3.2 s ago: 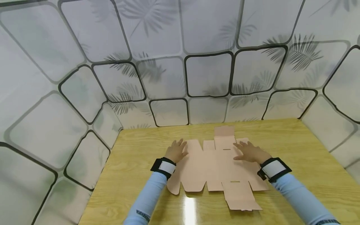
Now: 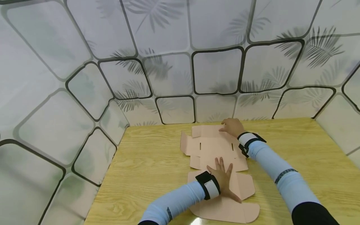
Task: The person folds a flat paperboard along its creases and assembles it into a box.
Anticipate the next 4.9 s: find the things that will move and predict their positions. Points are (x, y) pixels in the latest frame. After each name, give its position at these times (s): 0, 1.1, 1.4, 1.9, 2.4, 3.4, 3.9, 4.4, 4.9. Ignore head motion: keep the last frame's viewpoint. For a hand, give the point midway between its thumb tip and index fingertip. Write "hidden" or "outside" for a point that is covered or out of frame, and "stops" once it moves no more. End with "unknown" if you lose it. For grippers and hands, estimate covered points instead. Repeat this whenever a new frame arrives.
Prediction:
pink paperboard box: (218, 166) (218, 155) stops

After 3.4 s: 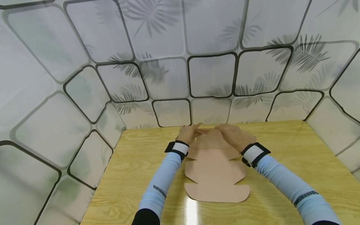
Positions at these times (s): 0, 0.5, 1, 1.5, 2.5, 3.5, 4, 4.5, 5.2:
left hand: (201, 131) (202, 132) (192, 146) (196, 155) (209, 155) (200, 146) (177, 132) (194, 136) (200, 141)
right hand: (218, 130) (218, 130) (219, 128) (219, 129) (217, 132) (219, 131) (218, 131) (219, 133) (219, 141)

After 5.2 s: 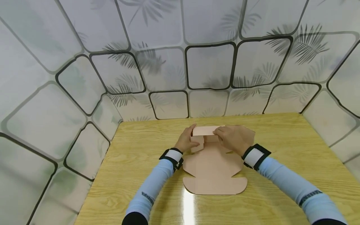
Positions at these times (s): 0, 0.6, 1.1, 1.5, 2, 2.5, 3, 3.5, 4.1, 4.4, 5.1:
right hand: (216, 133) (216, 136) (216, 142) (216, 140) (214, 131) (213, 124) (219, 125) (216, 124) (223, 127) (230, 143) (216, 148)

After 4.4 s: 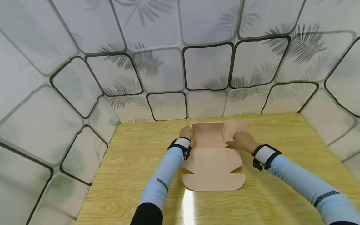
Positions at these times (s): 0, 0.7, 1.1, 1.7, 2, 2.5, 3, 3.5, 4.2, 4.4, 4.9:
right hand: (229, 143) (215, 149) (225, 138) (231, 127) (224, 131) (215, 131) (221, 129) (221, 127) (221, 127) (222, 127) (221, 122)

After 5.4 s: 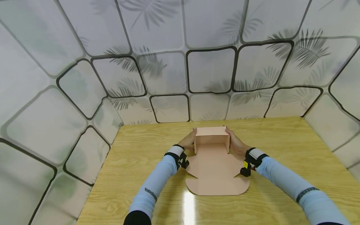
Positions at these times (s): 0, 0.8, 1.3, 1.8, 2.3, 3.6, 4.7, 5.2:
pink paperboard box: (213, 152) (212, 153) (212, 153) (213, 153) (212, 152) (216, 150) (211, 145) (212, 145)
left hand: (196, 129) (195, 132) (195, 133) (210, 154) (214, 188) (183, 151) (200, 111) (204, 107)

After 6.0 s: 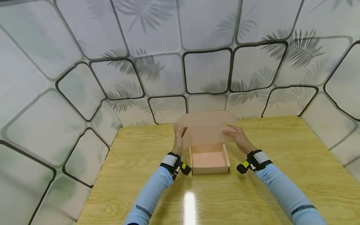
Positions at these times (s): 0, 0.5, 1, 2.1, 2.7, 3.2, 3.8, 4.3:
pink paperboard box: (208, 145) (210, 145) (211, 156) (211, 164) (211, 163) (210, 162) (211, 158) (210, 148)
left hand: (181, 126) (190, 129) (196, 142) (193, 158) (201, 155) (192, 154) (194, 153) (192, 142)
right hand: (221, 128) (224, 128) (223, 144) (226, 157) (217, 160) (226, 155) (227, 152) unknown

